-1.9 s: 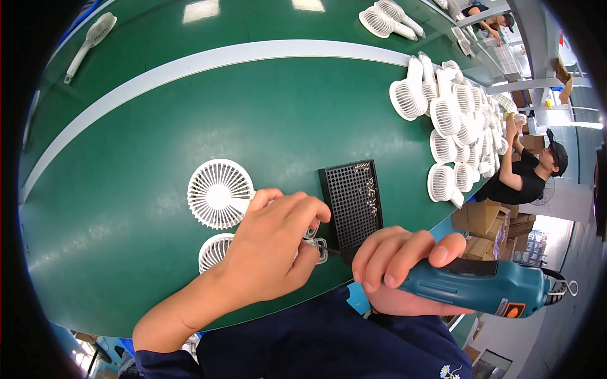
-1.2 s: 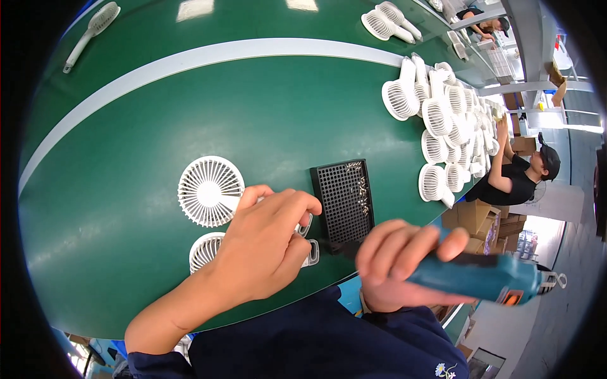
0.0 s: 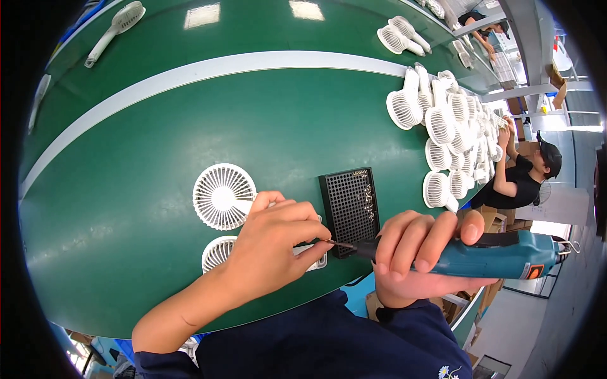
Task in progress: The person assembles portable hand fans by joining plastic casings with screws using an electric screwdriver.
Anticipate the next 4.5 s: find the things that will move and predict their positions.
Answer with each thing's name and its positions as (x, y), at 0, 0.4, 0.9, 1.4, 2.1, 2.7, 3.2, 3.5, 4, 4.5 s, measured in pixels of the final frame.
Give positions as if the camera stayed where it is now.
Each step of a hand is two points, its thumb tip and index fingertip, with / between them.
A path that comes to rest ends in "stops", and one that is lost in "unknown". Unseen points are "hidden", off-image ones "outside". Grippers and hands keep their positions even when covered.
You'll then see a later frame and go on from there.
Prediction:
teal electric screwdriver: (479, 256) (474, 240) (466, 224) (461, 215) (465, 221) (466, 224) (469, 280) (432, 337) (427, 330) (422, 332)
left hand: (325, 247)/(321, 241) (326, 244)/(325, 239) (325, 245)/(324, 239) (325, 246)/(326, 240) (324, 252)/(321, 246) (327, 250)/(327, 245) (329, 252)/(341, 228) (317, 241)/(334, 227) stops
right hand: (499, 279)/(473, 227) (501, 262)/(474, 210) (497, 244)/(475, 189) (491, 233)/(461, 186) (496, 239)/(462, 195) (496, 240)/(461, 200) (491, 303)/(466, 255) (436, 355)/(403, 311) (428, 336)/(399, 298) (424, 351)/(389, 301)

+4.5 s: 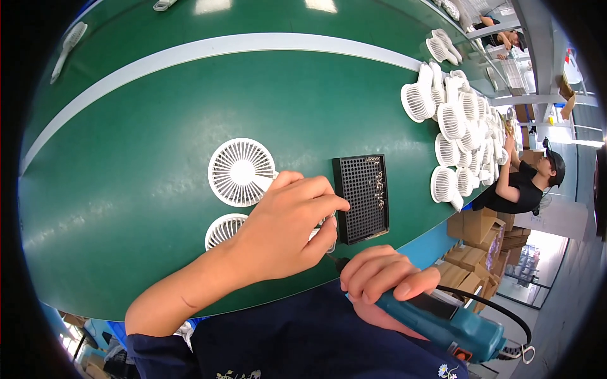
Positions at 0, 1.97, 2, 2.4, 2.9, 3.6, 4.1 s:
teal electric screwdriver: (436, 320) (421, 247) (424, 251) (380, 214) (341, 184) hidden hidden
white hand fan: (258, 181) outside stops
white hand fan: (232, 234) outside stops
white hand fan: (165, 4) (121, 26) (113, 30) (158, 166) (218, 155) (198, 176) (198, 176)
white hand fan: (69, 48) (93, 23) (86, 24) (114, 165) (158, 149) stops
left hand: (328, 220)/(342, 210) (106, 53)/(96, 58) (106, 55)/(97, 61) (169, 205)/(142, 207) (240, 216)/(190, 179) (203, 288)/(196, 270) (172, 162)/(175, 151)
right hand: (436, 342)/(405, 287) (434, 256)/(399, 229) (442, 259)/(408, 231) (354, 232)/(385, 204) (320, 212)/(347, 180) unknown

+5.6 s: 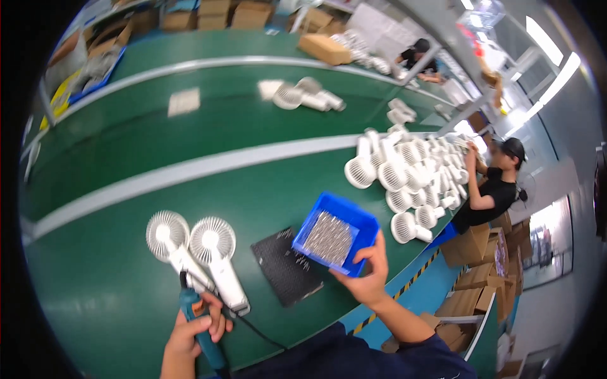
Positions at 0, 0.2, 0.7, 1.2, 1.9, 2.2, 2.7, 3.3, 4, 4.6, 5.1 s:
teal electric screwdriver: (199, 324) (201, 322) (202, 326) (201, 325) (203, 326) (200, 326) (200, 293) hidden hidden hidden (231, 271)
blue plastic screw bin: (336, 234) (332, 238) (326, 241) (321, 243) (322, 251) (328, 246) (478, 41) (449, 13) (511, 9) stops
left hand: (206, 322)/(215, 304) (210, 320)/(219, 300) (209, 323)/(220, 301) (209, 322)/(220, 300) (212, 322)/(223, 301) (208, 321)/(218, 301) (218, 315)/(226, 303) (216, 310)/(224, 301) (218, 347)/(226, 335) (204, 299)/(220, 284) (259, 288)/(254, 274)
right hand: (333, 268)/(357, 259) (333, 270)/(352, 262) (344, 271)/(345, 269) (343, 266)/(336, 272) (350, 273)/(343, 280) (351, 276)/(347, 281) (477, 55)/(489, 59) (445, 9)/(466, 27) (432, 287)/(444, 245) outside (338, 309)/(318, 271)

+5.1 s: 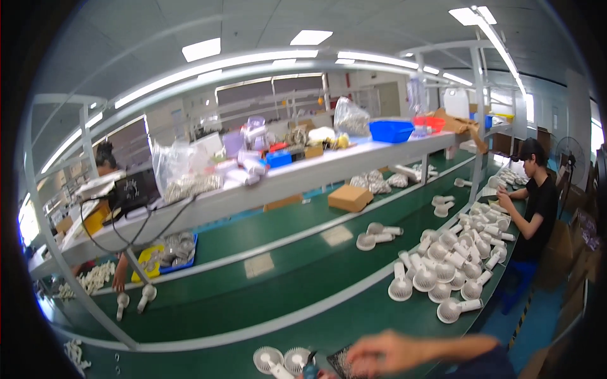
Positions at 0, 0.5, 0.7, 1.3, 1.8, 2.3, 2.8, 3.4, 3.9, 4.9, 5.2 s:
teal electric screwdriver: (310, 370) (435, 370) (435, 367) (405, 357) (397, 357) (404, 350) stops
black screw tray: (343, 363) (343, 363) (356, 365) (356, 367) (363, 362) (366, 358) (353, 348) stops
left hand: (328, 376)/(327, 371) outside/(396, 353) (375, 375)/(362, 346) (369, 363)/(355, 336) (368, 354)/(356, 336) (371, 351)/(360, 334) (358, 360)/(358, 334) (351, 374)/(360, 364) (353, 371)/(361, 358) outside/(370, 370) (366, 378)/(368, 351)
right hand: (364, 373)/(349, 355) (433, 377)/(430, 362) (434, 369)/(433, 354) (401, 366)/(399, 352) (387, 366)/(392, 356) (396, 358)/(397, 354) (396, 360)/(396, 356) stops

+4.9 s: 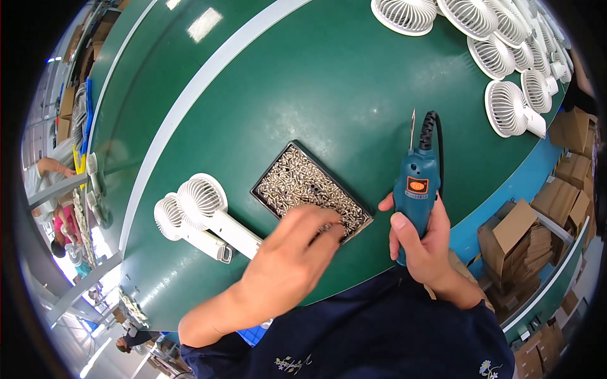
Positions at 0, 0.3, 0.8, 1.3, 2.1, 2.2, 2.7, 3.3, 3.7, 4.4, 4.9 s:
teal electric screwdriver: (415, 201) (412, 198) (421, 182) (378, 113) (397, 112) stops
black screw tray: (311, 194) (311, 194) (333, 184) (298, 156) hidden hidden hidden hidden hidden (294, 152) (291, 140)
left hand: (330, 249)/(341, 230) (335, 245)/(335, 183) (368, 213)/(340, 126) (304, 157)/(256, 122) (314, 102)/(283, 79) (279, 103)/(254, 86) unknown
right hand: (394, 215)/(399, 190) (392, 215)/(398, 188) (404, 194)/(417, 162) (395, 129)/(403, 85) (324, 98)/(333, 77) (292, 104)/(303, 79) (263, 86)/(271, 64) (280, 70)/(285, 47) (293, 70)/(298, 50) (314, 183)/(319, 103) (295, 176)/(286, 83)

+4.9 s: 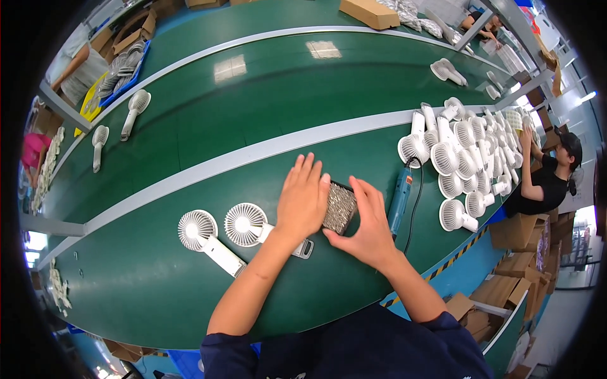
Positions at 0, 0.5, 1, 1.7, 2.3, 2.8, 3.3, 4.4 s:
teal electric screwdriver: (399, 201) (399, 201) (399, 201) (399, 201) (398, 203) (449, 226) (426, 211) (453, 220)
black screw tray: (337, 207) (332, 208) (330, 209) (335, 216) (323, 208) stops
white hand fan: (261, 230) (261, 230) (261, 230) (261, 230) (263, 221) (263, 230) (273, 205) (270, 199)
white hand fan: (209, 242) (209, 242) (209, 242) (209, 242) (209, 242) (213, 244) (243, 231) (249, 234)
white hand fan: (136, 111) (136, 111) (136, 111) (136, 111) (136, 111) (136, 111) (136, 111) (133, 206)
white hand fan: (100, 145) (100, 145) (100, 145) (100, 145) (100, 145) (100, 145) (100, 145) (120, 209)
left hand: (326, 177)/(316, 162) (320, 179)/(314, 166) (330, 175)/(322, 161) (338, 181)/(333, 170) (276, 235)/(273, 209) (264, 278)/(261, 243) (296, 258)/(301, 212) (140, 235)/(122, 228)
right hand: (330, 229)/(354, 174) (325, 232)/(351, 180) (319, 230)/(348, 184) (324, 233)/(355, 198) (384, 221)/(414, 199) (454, 234)/(458, 199) (416, 223)/(426, 189) (464, 230)/(457, 206)

